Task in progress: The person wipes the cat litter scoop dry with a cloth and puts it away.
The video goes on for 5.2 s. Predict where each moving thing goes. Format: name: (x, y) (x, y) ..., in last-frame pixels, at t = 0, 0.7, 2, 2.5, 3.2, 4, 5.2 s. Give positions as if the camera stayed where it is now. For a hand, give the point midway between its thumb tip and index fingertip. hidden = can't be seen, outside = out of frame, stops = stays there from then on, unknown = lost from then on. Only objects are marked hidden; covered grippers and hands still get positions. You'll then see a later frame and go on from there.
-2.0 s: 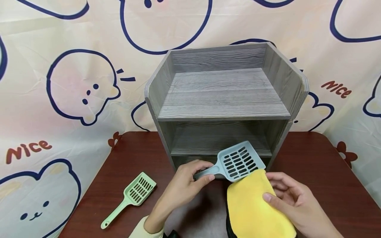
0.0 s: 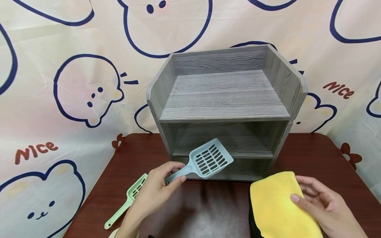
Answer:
light blue litter scoop: (205, 162) (188, 153) (180, 124) (196, 97) (201, 84) (201, 89) (200, 91)
left hand: (182, 173) (165, 170) (152, 141) (172, 115) (183, 96) (187, 96) (160, 135)

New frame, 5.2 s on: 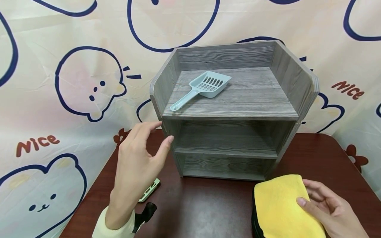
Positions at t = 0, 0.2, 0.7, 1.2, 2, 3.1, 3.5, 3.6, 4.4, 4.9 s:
light green litter scoop: (149, 191) (149, 191) (149, 191) (149, 191) (149, 191) (146, 188) (169, 185) (176, 184) (215, 173) (220, 171)
yellow cloth with black edge: (286, 209) (287, 208) (290, 209) (290, 209) (293, 210) (294, 210) (290, 207) (287, 206) (279, 199) (292, 188)
left hand: (163, 132) (159, 138) (148, 155) (138, 172) (124, 193) (125, 203) (145, 197) (152, 196) (192, 178) (198, 174)
right hand: (294, 189) (295, 189) (298, 190) (299, 191) (301, 191) (302, 190) (298, 188) (295, 186) (284, 177) (302, 166)

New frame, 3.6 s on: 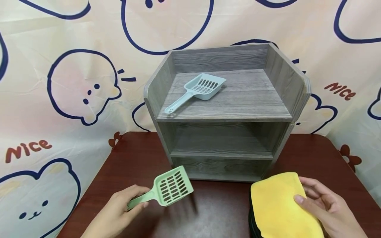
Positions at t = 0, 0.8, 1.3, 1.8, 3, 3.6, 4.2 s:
light green litter scoop: (167, 188) (209, 175) (215, 174) (224, 180) (222, 174) (228, 177) (225, 173)
yellow cloth with black edge: (283, 207) (275, 200) (288, 189) (278, 188) (259, 190) (258, 194) (265, 189)
left hand: (147, 200) (188, 181) (194, 177) (209, 182) (212, 182) (222, 184) (215, 182)
right hand: (290, 187) (280, 178) (297, 167) (289, 162) (259, 167) (254, 170) (267, 167)

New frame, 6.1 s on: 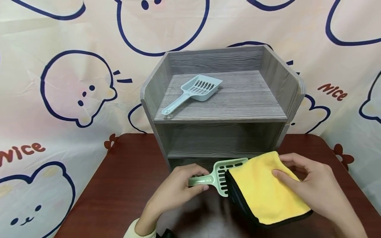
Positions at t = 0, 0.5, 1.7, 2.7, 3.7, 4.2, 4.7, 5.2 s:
light green litter scoop: (221, 177) (220, 177) (220, 177) (206, 169) (212, 171) (215, 175) (217, 175) (222, 176)
yellow cloth with black edge: (267, 189) (262, 190) (265, 188) (287, 185) (278, 184) (274, 183) (270, 183) (262, 184)
left hand: (207, 183) (209, 184) (207, 183) (183, 176) (188, 178) (191, 181) (193, 181) (197, 181)
right hand: (269, 167) (262, 168) (265, 167) (288, 163) (277, 162) (272, 163) (266, 163) (260, 162)

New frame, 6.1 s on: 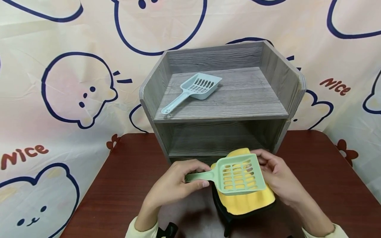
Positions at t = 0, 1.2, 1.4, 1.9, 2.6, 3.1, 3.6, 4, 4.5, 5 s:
light green litter scoop: (232, 175) (221, 168) (221, 168) (226, 163) (224, 165) (220, 167) (227, 165) (232, 165) (224, 171) (219, 177)
yellow cloth with black edge: (245, 188) (256, 188) (260, 186) (240, 189) (244, 192) (256, 182) (241, 191) (237, 193) (245, 191) (257, 183)
left hand: (207, 180) (198, 174) (198, 173) (202, 171) (201, 173) (197, 173) (204, 172) (208, 173) (199, 177) (195, 179)
right hand: (244, 161) (253, 159) (257, 158) (244, 163) (244, 163) (256, 157) (245, 162) (241, 165) (246, 164) (257, 161)

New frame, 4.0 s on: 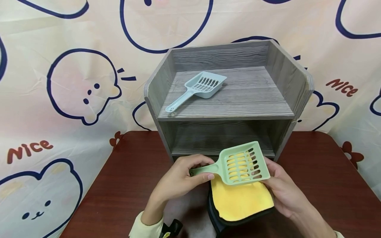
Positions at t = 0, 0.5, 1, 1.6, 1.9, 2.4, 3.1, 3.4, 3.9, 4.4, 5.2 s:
light green litter scoop: (236, 165) (227, 170) (222, 177) (235, 170) (243, 171) (235, 171) (230, 174) (237, 173) (235, 173) (226, 170) (218, 157)
yellow cloth with black edge: (240, 193) (249, 192) (261, 183) (251, 186) (244, 190) (250, 188) (257, 181) (248, 188) (248, 188) (258, 184) (265, 185)
left hand: (212, 172) (203, 176) (198, 178) (210, 175) (216, 175) (210, 176) (207, 177) (213, 176) (211, 176) (203, 173) (196, 164)
right hand: (245, 165) (250, 164) (261, 161) (253, 161) (247, 165) (251, 163) (256, 160) (251, 162) (249, 162) (257, 159) (266, 162)

